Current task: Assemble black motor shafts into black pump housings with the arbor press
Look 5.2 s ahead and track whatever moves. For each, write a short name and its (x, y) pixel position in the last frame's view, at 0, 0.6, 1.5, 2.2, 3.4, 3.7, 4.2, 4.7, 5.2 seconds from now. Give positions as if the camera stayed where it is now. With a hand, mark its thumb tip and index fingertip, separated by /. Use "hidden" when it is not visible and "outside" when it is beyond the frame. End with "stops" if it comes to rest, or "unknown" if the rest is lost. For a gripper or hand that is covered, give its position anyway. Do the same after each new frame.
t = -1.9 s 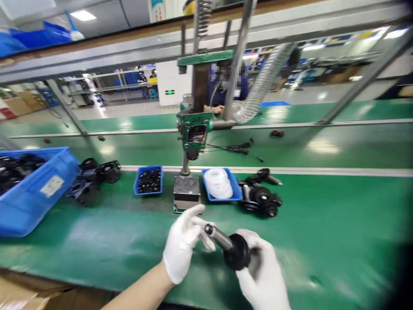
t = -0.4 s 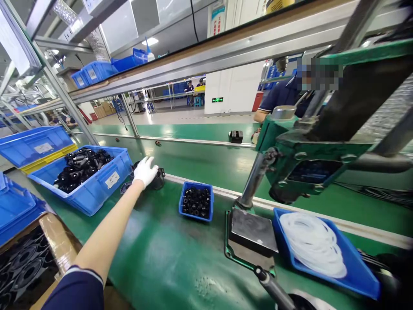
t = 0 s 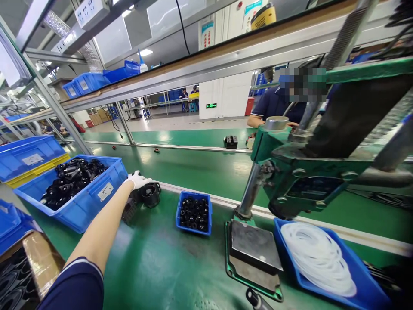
black pump housing with bracket: (152, 206) (154, 228) outside outside outside outside outside outside outside

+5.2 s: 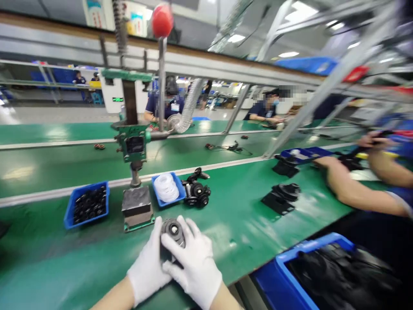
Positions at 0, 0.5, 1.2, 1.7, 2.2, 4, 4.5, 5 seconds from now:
black motor shaft with round rotor: (174, 230) (178, 233) (170, 244) (173, 237) (171, 235) hidden (152, 234) (152, 236)
black pump housing with bracket: (172, 240) (179, 238) (170, 255) (174, 244) (172, 242) hidden (153, 244) (154, 247)
white sealing ring: hidden hidden hidden hidden hidden (167, 184) (152, 232) (153, 235)
right hand: (164, 268)/(160, 238) (172, 248)/(181, 227) (177, 258)/(177, 223) (194, 231)/(187, 229) (207, 218)/(198, 231) (170, 190)/(169, 188) (161, 229)/(159, 232) (159, 264)/(161, 241)

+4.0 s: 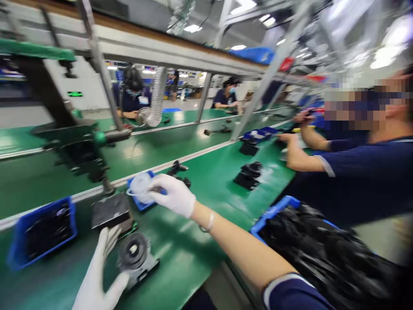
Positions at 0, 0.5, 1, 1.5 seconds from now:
black motor shaft with round rotor: hidden (130, 250) (132, 251) (139, 240)
black pump housing with bracket: hidden (132, 261) (134, 263) (141, 248)
white sealing ring: (140, 189) (130, 248) (132, 250) (138, 241)
right hand: (144, 195)/(144, 193) (141, 240)/(138, 245) (143, 280)/(142, 253) (148, 242)/(153, 242)

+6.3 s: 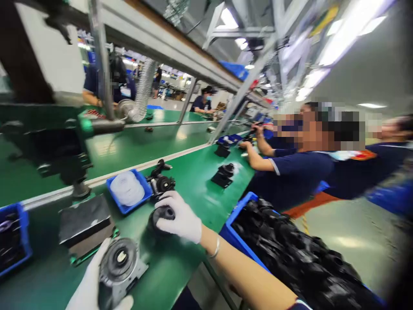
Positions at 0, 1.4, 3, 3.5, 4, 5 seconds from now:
black pump housing with bracket: (123, 270) (117, 277) (82, 210) (80, 208) (77, 212) (114, 278)
black pump cover with spout: (162, 219) (120, 255) (82, 193) (79, 192) (76, 195) (114, 261)
arbor press lever with red knob: (102, 59) hidden hidden (151, 142) (136, 131) (99, 66)
left hand: (124, 282)/(108, 240) (132, 296)/(118, 232) (90, 215)/(74, 180) (91, 215)/(73, 180) (88, 220)/(69, 180) outside/(105, 246)
right hand: (157, 226)/(157, 208) (128, 260)/(112, 236) unknown

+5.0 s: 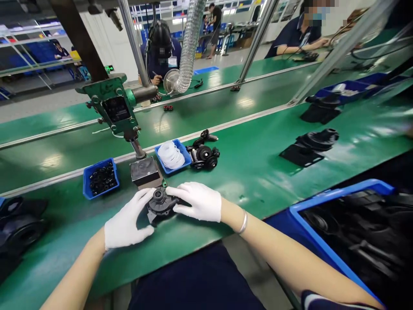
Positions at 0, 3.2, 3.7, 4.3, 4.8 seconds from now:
black pump housing with bracket: (162, 210) (275, 142) (290, 117) stops
black pump cover with spout: (161, 200) (284, 128) (294, 108) stops
black motor shaft with round rotor: (208, 136) (208, 136) (208, 136) (211, 129) (192, 174)
right hand: (174, 208)/(166, 191) (280, 130)/(287, 123) (283, 127)/(293, 123) (208, 127)/(209, 123) (191, 178)/(191, 165)

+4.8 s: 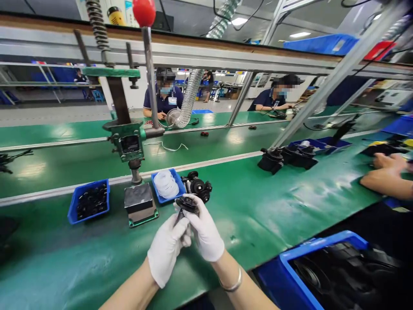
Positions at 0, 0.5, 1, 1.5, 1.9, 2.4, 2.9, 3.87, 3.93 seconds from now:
black motor shaft with round rotor: (185, 207) (160, 236) (164, 240) (161, 248) (157, 241) (162, 238) (158, 251) (154, 249) (156, 242)
left hand: (189, 215)/(190, 218) (156, 249)/(157, 240) (158, 251)/(158, 242) (156, 257)/(151, 259) (143, 243)/(145, 246) (119, 222)/(115, 239) (140, 256)/(144, 244) (130, 238)/(130, 247) (113, 225)/(117, 242)
right hand: (184, 210)/(185, 197) (168, 249)/(163, 216) (170, 248)/(165, 225) (169, 259)/(163, 246) (153, 255)/(151, 243) (163, 247)/(168, 237) (158, 255)/(164, 244) (160, 246)/(156, 242) (161, 241)/(157, 236)

